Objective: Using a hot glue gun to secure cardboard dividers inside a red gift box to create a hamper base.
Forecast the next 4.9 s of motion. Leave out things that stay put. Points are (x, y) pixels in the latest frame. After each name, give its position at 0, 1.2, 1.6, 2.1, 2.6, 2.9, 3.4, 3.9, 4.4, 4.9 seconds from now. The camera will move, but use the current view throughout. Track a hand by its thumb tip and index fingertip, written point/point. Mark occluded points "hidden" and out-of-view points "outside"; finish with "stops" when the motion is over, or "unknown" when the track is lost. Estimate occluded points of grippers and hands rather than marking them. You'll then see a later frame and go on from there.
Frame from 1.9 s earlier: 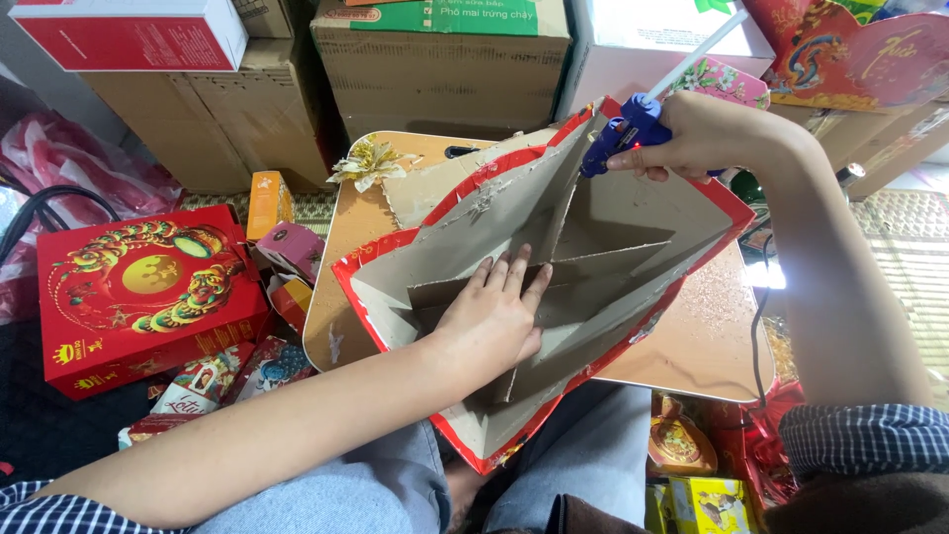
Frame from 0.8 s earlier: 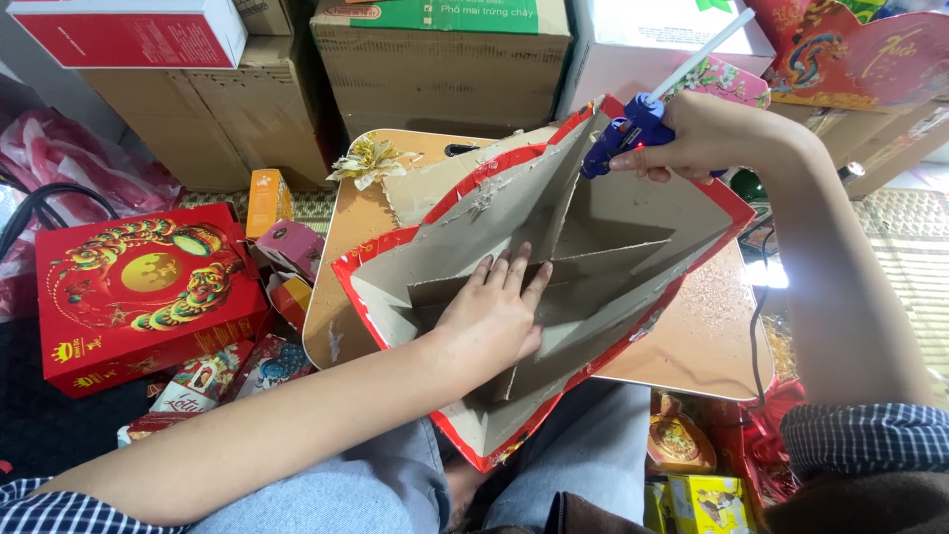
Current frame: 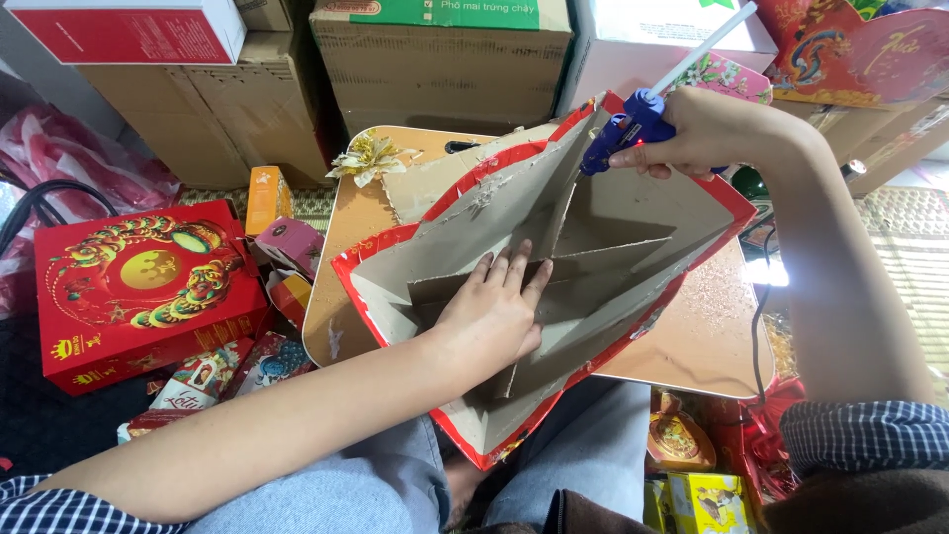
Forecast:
right hand: (614, 166)/(661, 180) (612, 175)/(659, 187) (622, 161)/(674, 181) (614, 176)/(666, 190) (610, 180)/(664, 194) (611, 179)/(667, 193) (611, 176)/(662, 189) (610, 177)/(662, 191) (609, 181)/(666, 195) (611, 187)/(664, 199)

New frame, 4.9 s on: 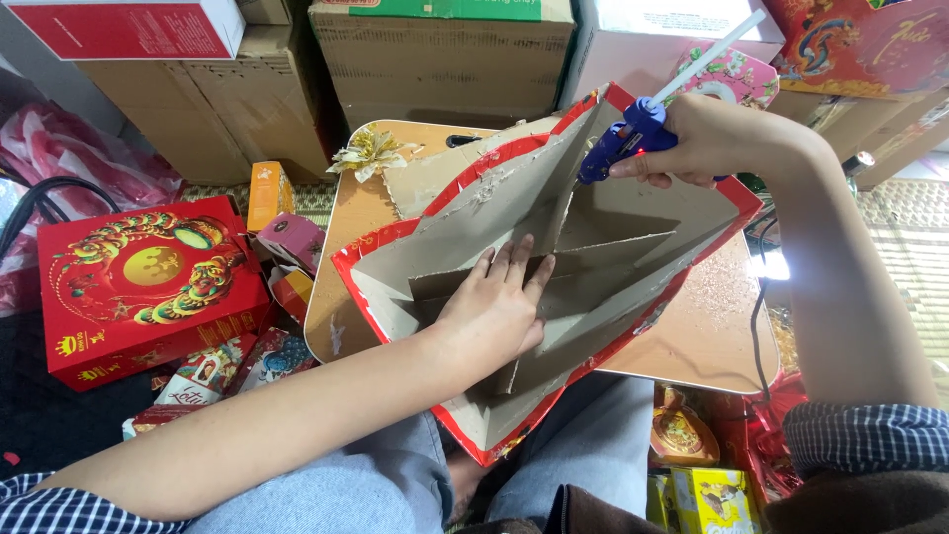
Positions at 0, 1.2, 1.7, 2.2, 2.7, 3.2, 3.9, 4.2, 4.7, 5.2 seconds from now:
blue hot glue gun: (629, 136) (627, 139) (622, 147) (621, 150) (621, 155) (619, 159) (616, 165) (616, 170) (615, 172) (820, 82)
left hand: (537, 320)/(546, 257) (536, 318)/(545, 256) (536, 317)/(544, 256) (534, 316)/(542, 256) (533, 316)/(542, 256) (534, 316)/(543, 257) (534, 317)/(541, 257) (534, 318)/(541, 256) (534, 317)/(541, 255) (556, 298)/(539, 228)
right hand: (616, 181)/(671, 194) (616, 182)/(672, 196) (608, 191)/(666, 201) (611, 196)/(666, 201) (612, 199)/(671, 205) (614, 204)/(678, 196) (612, 208)/(674, 204) (614, 209)/(678, 195) (612, 210)/(672, 196) (810, 120)/(778, 140)

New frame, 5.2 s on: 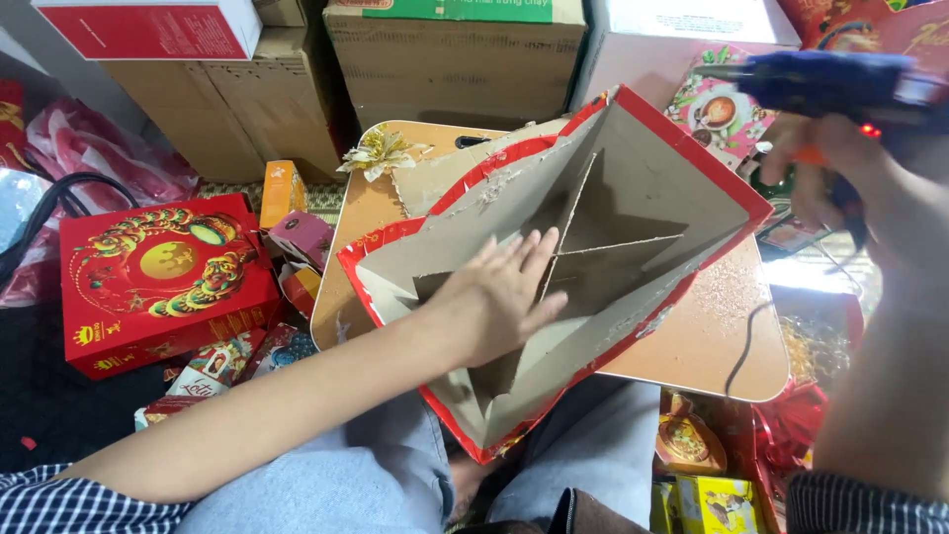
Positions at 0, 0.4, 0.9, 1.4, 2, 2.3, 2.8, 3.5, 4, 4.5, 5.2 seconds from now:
blue hot glue gun: (830, 89) (910, 352) (904, 375) (871, 370) (824, 207) (655, 139) (626, 136) (637, 115) (628, 105) stops
open red hamper box: (549, 273) (549, 275) (548, 303) (556, 304) (558, 291) (556, 287) (557, 295) stops
crossed cardboard dividers: (556, 254) (551, 259) (556, 283) (558, 280) (545, 264) stops
left hand: (560, 300)/(545, 229) (468, 199)/(448, 212) (422, 281)/(414, 312) (478, 211)/(463, 215) (475, 169)/(465, 140) (472, 162)/(503, 115) (479, 154)/(492, 116) (490, 147)/(492, 113) (493, 140)/(523, 90) (490, 144)/(515, 87) (479, 146)/(514, 86)
right hand: (819, 127)/(787, 147) outside/(945, 313) (884, 400)/(861, 336) (830, 395)/(816, 343) (775, 233)/(780, 199) (634, 176)/(646, 171) (627, 161)/(646, 182) (630, 135)/(663, 154) (616, 130)/(657, 143) (613, 133)/(660, 143) (611, 136)/(651, 153)

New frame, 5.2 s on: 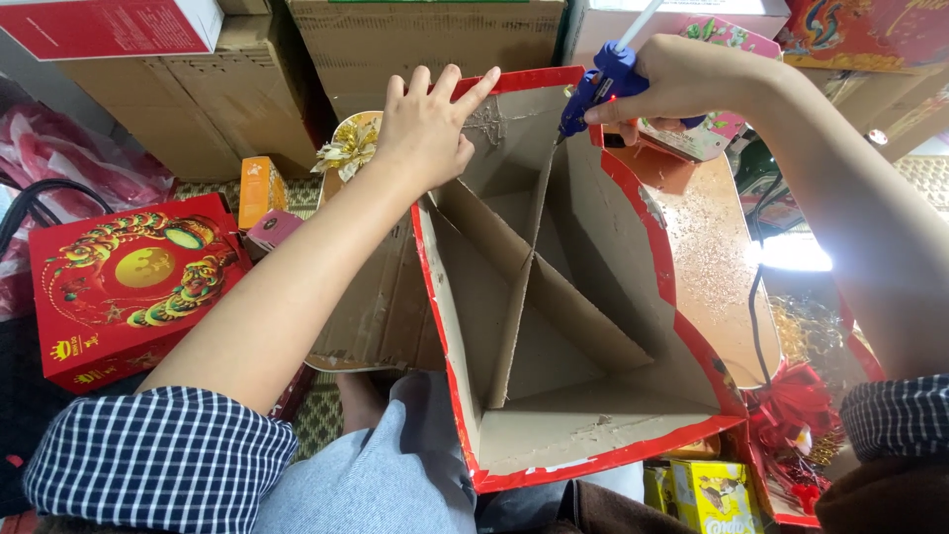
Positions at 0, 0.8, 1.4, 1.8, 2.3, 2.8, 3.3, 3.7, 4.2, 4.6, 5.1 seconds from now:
blue hot glue gun: (603, 86) (602, 86) (601, 85) (604, 84) (604, 85) (602, 86) (603, 90) (607, 94) (628, 75) (570, 88) (544, 97)
left hand: (456, 131)/(489, 66) (453, 133)/(490, 68) (451, 134)/(489, 67) (449, 132)/(487, 66) (446, 131)/(486, 67) (445, 134)/(485, 67) (444, 132)/(485, 67) (444, 132)/(485, 66) (449, 127)/(494, 55) (583, 301)/(555, 275) (600, 305)/(548, 267)
right hand: (593, 115)/(634, 130) (590, 115)/(636, 131) (593, 116)/(635, 128) (594, 114)/(637, 118) (592, 114)/(627, 123) (596, 119)/(641, 114) (596, 119)/(640, 113) (601, 128)/(637, 118) (615, 113)/(650, 108) (561, 127)/(607, 127) (553, 140)/(600, 110)

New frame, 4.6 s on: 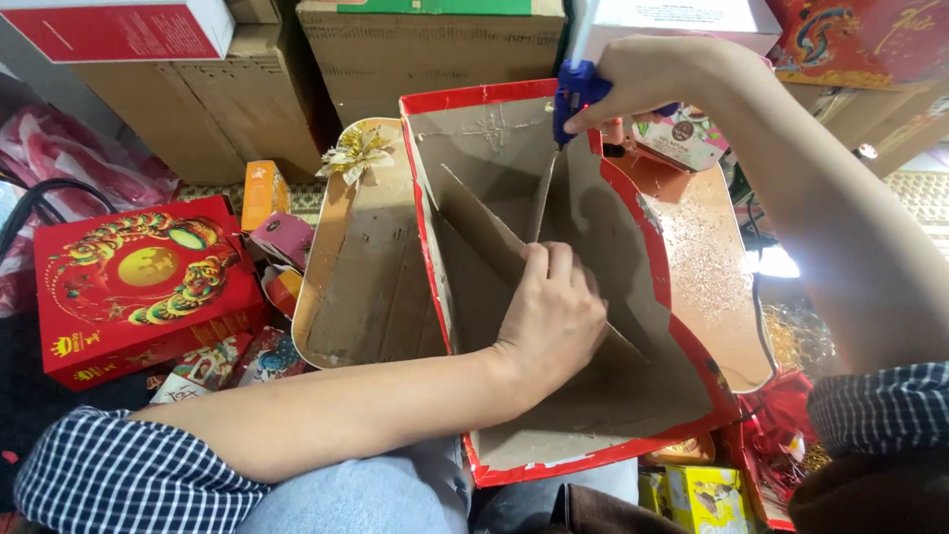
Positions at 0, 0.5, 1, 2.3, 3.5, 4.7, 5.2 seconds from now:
blue hot glue gun: (578, 92) (553, 100) (535, 111) (616, 127) (622, 137) (622, 143) (607, 103)
left hand: (588, 300)/(560, 274) (604, 305)/(553, 267) (604, 307)/(554, 267) (597, 303)/(556, 277) (557, 298)/(551, 271) stops
right hand: (569, 130)/(614, 131) (561, 142)/(608, 114) (549, 140)/(587, 126) (607, 164)/(626, 150) (615, 168)/(635, 159) (618, 176)/(651, 176) (595, 132)/(641, 131)

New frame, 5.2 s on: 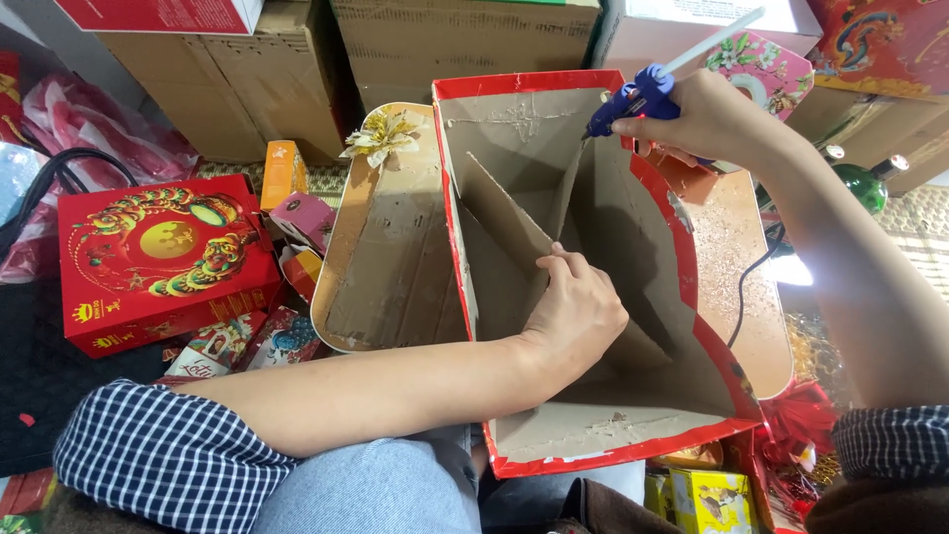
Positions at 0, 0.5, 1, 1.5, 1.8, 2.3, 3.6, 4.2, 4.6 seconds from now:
blue hot glue gun: (638, 101) (651, 99) (647, 137) (799, 115) (871, 315) outside (588, 168) (583, 180) (589, 177)
open red hamper box: (572, 276) (572, 276) (572, 276) (572, 276) (576, 262) (542, 241) (508, 230) stops
crossed cardboard dividers: (556, 249) (556, 248) (557, 248) (561, 250) (570, 245) (546, 221) (518, 202) stops
left hand: (578, 292)/(575, 262) (577, 293)/(574, 263) (580, 292)/(574, 268) (578, 299)/(565, 288) (517, 381)/(518, 316) (420, 383)/(438, 376) (447, 245)/(443, 244) stops
right hand: (624, 130)/(670, 131) (631, 120)/(673, 141) (630, 163)/(659, 193) (790, 131)/(771, 125) (874, 337)/(845, 290) (850, 359)/(899, 354) (587, 204)/(613, 208) (588, 211)/(613, 207) (594, 208)/(631, 204)

